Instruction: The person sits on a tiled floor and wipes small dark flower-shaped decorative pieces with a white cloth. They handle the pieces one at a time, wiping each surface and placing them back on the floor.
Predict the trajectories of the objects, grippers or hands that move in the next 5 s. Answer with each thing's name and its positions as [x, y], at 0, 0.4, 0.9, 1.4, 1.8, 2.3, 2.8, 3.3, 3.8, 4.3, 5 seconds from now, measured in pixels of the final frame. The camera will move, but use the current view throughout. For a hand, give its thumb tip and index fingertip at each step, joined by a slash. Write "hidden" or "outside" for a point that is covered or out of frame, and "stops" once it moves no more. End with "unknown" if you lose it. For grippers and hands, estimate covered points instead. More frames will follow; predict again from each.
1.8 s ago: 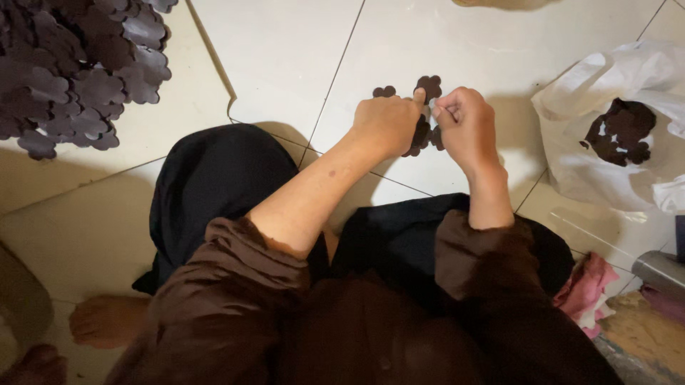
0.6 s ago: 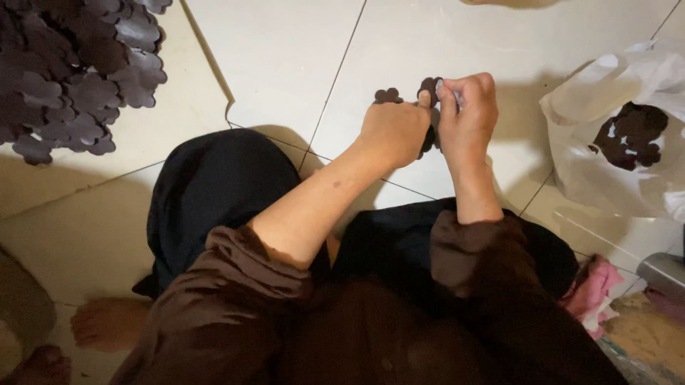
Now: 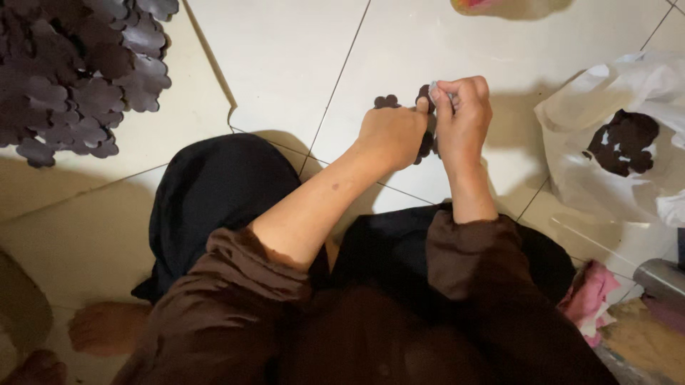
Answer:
small white cloth: [433, 89] [450, 86] [446, 101] [456, 103] [462, 95] [441, 94] [443, 116] [435, 113] [452, 98] [436, 120] [446, 103]
left hand: [416, 144]/[416, 111] [416, 130]/[414, 115] [410, 130]/[412, 118] [422, 107]/[440, 86] [426, 103]/[424, 89] [423, 106]/[430, 94] [419, 115]/[431, 95] [420, 110]/[429, 94] [418, 106]/[433, 92] [415, 104]/[426, 86] [416, 106]/[429, 86]
right hand: [435, 88]/[441, 89] [454, 85]/[459, 84] [445, 97]/[455, 103] [458, 103]/[464, 105] [464, 93]/[471, 90] [438, 101]/[449, 102] [443, 114]/[451, 115] [436, 117]/[443, 117] [455, 101]/[462, 96] [438, 121]/[446, 121] [445, 107]/[451, 109]

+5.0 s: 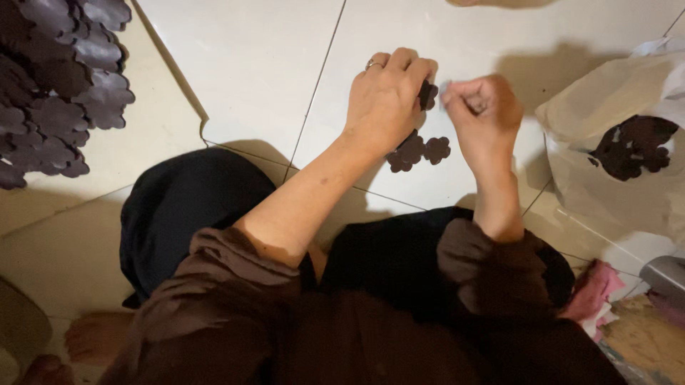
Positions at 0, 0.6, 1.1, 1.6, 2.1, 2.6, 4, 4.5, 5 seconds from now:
small white cloth: [445, 92] [480, 88] [434, 94] [433, 89] [463, 85] [437, 99] [436, 109] [437, 108] [450, 92]
dark brown flower-shaped piece: [427, 95] [436, 102] [422, 105] [422, 105] [433, 110] [426, 107] [430, 107] [431, 108] [423, 103]
left hand: [413, 97]/[425, 76] [424, 94]/[432, 90] [411, 102]/[418, 93] [410, 95]/[414, 87] [421, 110]/[434, 92] [414, 99]/[426, 90] [419, 99]/[428, 97] [420, 100]/[428, 98] [414, 91]/[415, 87]
right hand: [444, 96]/[451, 98] [487, 84]/[490, 81] [429, 104]/[439, 104] [436, 94]/[444, 92] [469, 85]/[476, 77] [438, 98]/[448, 98] [437, 112]/[444, 112] [442, 112]/[448, 114] [450, 96]/[461, 88]

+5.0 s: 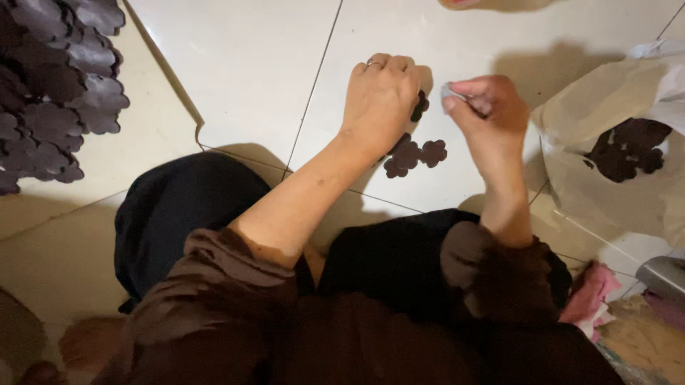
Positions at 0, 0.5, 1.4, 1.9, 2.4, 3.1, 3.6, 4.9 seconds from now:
small white cloth: [446, 94] [425, 116] [425, 108] [427, 97] [431, 95] [421, 102] [423, 110] [417, 101]
dark brown flower-shaped piece: [420, 105] [421, 105] [421, 104] [421, 102] [421, 102] [420, 99] [422, 101] [403, 100]
left hand: [410, 93]/[412, 89] [406, 95]/[406, 94] [406, 95]/[410, 93] [409, 90]/[406, 88] [410, 94]/[403, 92] [407, 91]/[403, 95] [409, 92]/[408, 82] [379, 157]/[403, 101]
right hand: [447, 99]/[457, 90] [428, 117]/[434, 116] [425, 112]/[431, 113] [431, 98]/[438, 100] [433, 98]/[441, 99] [421, 110]/[428, 109] [422, 116]/[429, 116] [420, 101]/[424, 98]

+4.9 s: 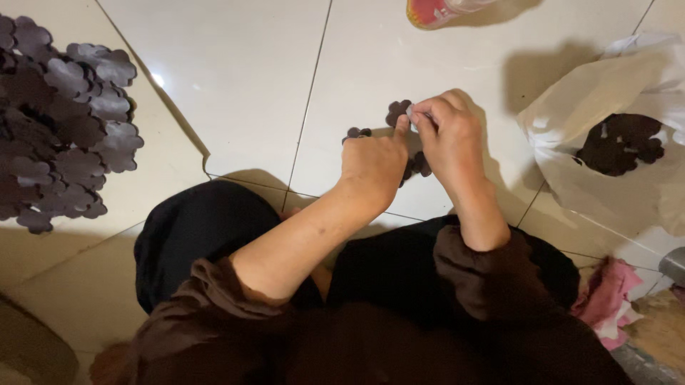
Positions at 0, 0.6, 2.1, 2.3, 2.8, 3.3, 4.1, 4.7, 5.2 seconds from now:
small white cloth: [411, 113] [417, 105] [411, 106] [412, 101] [464, 76] [463, 77] [434, 91] [421, 104] [415, 120]
dark brown flower-shaped piece: [399, 113] [405, 112] [407, 113] [408, 112] [420, 114] [413, 102] [412, 109] stops
left hand: [381, 170]/[399, 115] [394, 169]/[408, 114] [395, 189]/[412, 119] [396, 191]/[414, 116] [402, 114]/[403, 101] [411, 107]/[403, 86] [395, 109]/[402, 92] [401, 114]/[401, 102] [396, 114]/[399, 98]
right hand: [415, 113]/[418, 110] [420, 106]/[425, 104] [413, 107]/[416, 102] [414, 103]/[417, 99] [474, 70]/[477, 68] [477, 70]/[479, 67] [438, 91]/[443, 85] [421, 107]/[426, 104] [419, 120]/[426, 119]

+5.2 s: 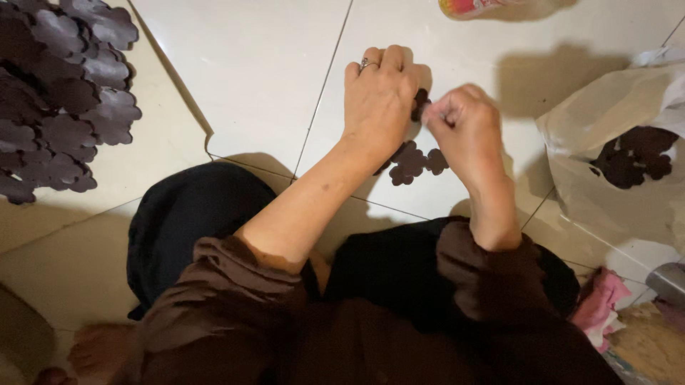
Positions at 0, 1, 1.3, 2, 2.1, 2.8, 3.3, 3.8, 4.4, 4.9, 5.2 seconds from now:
small white cloth: [424, 114] [420, 124] [416, 133] [422, 114] [427, 104] [429, 116] [462, 93] [433, 117] [451, 88] [463, 82] [466, 80]
left hand: [405, 106]/[410, 90] [404, 101]/[407, 87] [404, 102]/[400, 88] [409, 104]/[401, 94] [411, 105]/[403, 94] [409, 96]/[404, 87] [428, 95]/[438, 90] [411, 97]/[419, 88] [396, 87]/[406, 63] [423, 103]/[427, 97] [419, 101]/[421, 96]
right hand: [428, 115]/[435, 114] [424, 121]/[434, 119] [424, 129]/[431, 130] [425, 111]/[433, 115] [426, 108]/[433, 111] [432, 115]/[443, 117] [465, 96]/[475, 92] [436, 117]/[447, 117] [450, 89]/[459, 85] [466, 84]/[478, 79] [469, 83]/[481, 79]

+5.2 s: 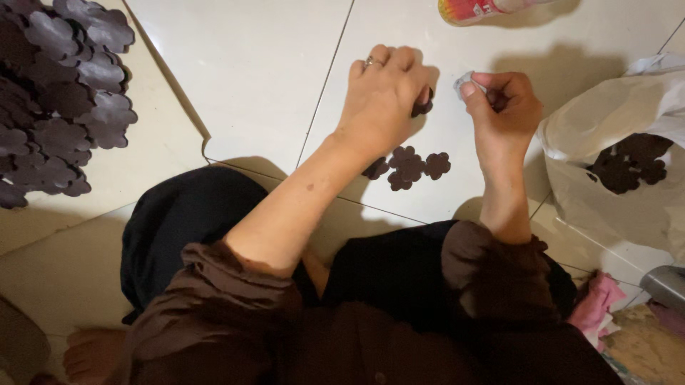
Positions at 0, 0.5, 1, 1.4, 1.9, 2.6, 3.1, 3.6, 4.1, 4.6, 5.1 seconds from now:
small white cloth: [463, 83] [422, 97] [458, 87] [452, 155] [412, 161] [468, 261] [450, 318] [448, 323] [445, 316] [469, 301] [453, 316]
dark brown flower-shaped piece: [423, 103] [413, 101] [416, 102] [445, 134] [401, 161] [446, 282] hidden hidden hidden [438, 319] hidden
left hand: [417, 104]/[419, 99] [405, 96]/[411, 76] [410, 97]/[414, 85] [443, 144]/[457, 147] [404, 166]/[416, 173] [439, 294]/[470, 285] [431, 350]/[443, 344] [424, 348]/[432, 340] [421, 348]/[426, 348] [428, 328]/[454, 326] [427, 338]/[429, 333]
right hand: [467, 86]/[478, 82] [424, 103]/[430, 102] [466, 78]/[470, 77] [463, 154]/[472, 148] [411, 150]/[415, 151] [488, 262]/[481, 254] [464, 317]/[483, 317] [439, 323]/[439, 299] [444, 317]/[431, 294] [470, 299]/[462, 268] [446, 313]/[449, 304]

